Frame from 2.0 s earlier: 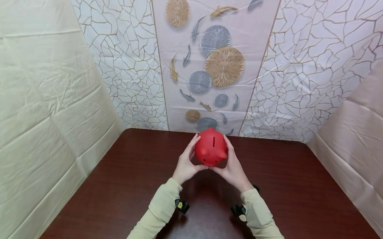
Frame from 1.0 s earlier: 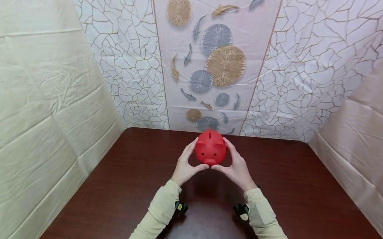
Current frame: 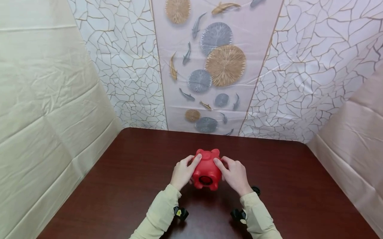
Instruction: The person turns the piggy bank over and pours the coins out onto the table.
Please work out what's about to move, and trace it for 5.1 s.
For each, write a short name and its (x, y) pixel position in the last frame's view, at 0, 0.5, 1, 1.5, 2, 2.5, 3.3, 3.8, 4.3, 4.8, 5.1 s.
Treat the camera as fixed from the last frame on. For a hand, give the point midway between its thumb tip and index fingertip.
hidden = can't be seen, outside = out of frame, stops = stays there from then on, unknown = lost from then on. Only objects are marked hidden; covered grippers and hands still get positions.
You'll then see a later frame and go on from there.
red piggy bank: (207, 169) (207, 161) (207, 155) (208, 152) (208, 150) (208, 154) (207, 169) (209, 172) (209, 152) stops

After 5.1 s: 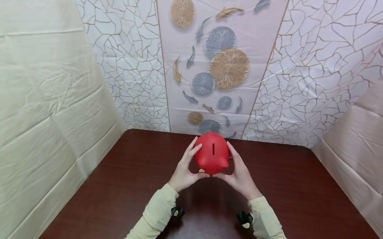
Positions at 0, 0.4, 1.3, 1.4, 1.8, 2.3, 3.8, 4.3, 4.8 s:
red piggy bank: (212, 153) (210, 158) (209, 174) (209, 172) (208, 162) (208, 155) (210, 157) (208, 166) (210, 165)
right hand: (224, 159) (222, 162) (221, 171) (220, 168) (219, 163) (220, 160) (222, 162) (222, 170) (222, 167)

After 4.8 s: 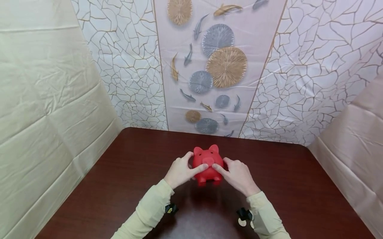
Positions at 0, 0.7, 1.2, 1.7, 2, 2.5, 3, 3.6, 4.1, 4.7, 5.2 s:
red piggy bank: (208, 165) (206, 156) (208, 154) (208, 157) (207, 164) (206, 174) (206, 179) (208, 179) (208, 168) (210, 159) (210, 160)
left hand: (206, 161) (206, 158) (202, 156) (204, 162) (204, 165) (204, 170) (204, 176) (206, 174) (207, 167) (207, 163) (204, 163)
right hand: (220, 166) (217, 160) (221, 159) (219, 162) (218, 166) (217, 170) (216, 175) (218, 174) (219, 169) (222, 164) (222, 164)

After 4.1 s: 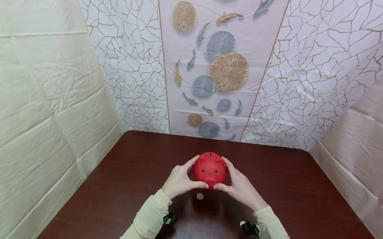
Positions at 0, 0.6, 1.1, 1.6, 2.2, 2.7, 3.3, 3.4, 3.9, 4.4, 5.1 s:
red piggy bank: (210, 170) (212, 160) (212, 161) (212, 164) (211, 167) (212, 165) (209, 172) (209, 174) (207, 181) (208, 172) (208, 163)

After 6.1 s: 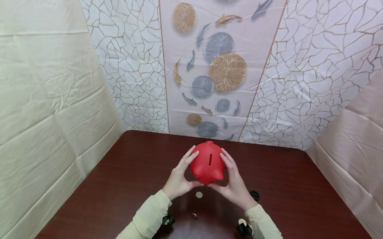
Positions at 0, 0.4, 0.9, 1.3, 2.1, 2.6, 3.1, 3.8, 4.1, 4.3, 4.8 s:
red piggy bank: (208, 163) (207, 164) (208, 172) (208, 177) (209, 163) (209, 159) (208, 161) (209, 167) (207, 173) (207, 180) (206, 178)

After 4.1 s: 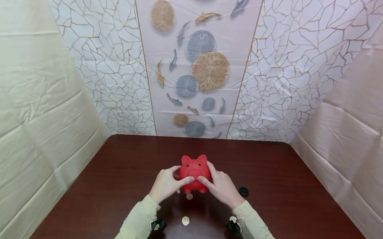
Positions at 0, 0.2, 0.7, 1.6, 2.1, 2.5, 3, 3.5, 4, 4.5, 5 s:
red piggy bank: (194, 174) (195, 180) (193, 179) (193, 157) (194, 158) (194, 163) (195, 174) (194, 174) (193, 167) (192, 160) (192, 162)
left hand: (192, 171) (193, 173) (192, 172) (190, 162) (189, 162) (193, 165) (192, 169) (192, 168) stops

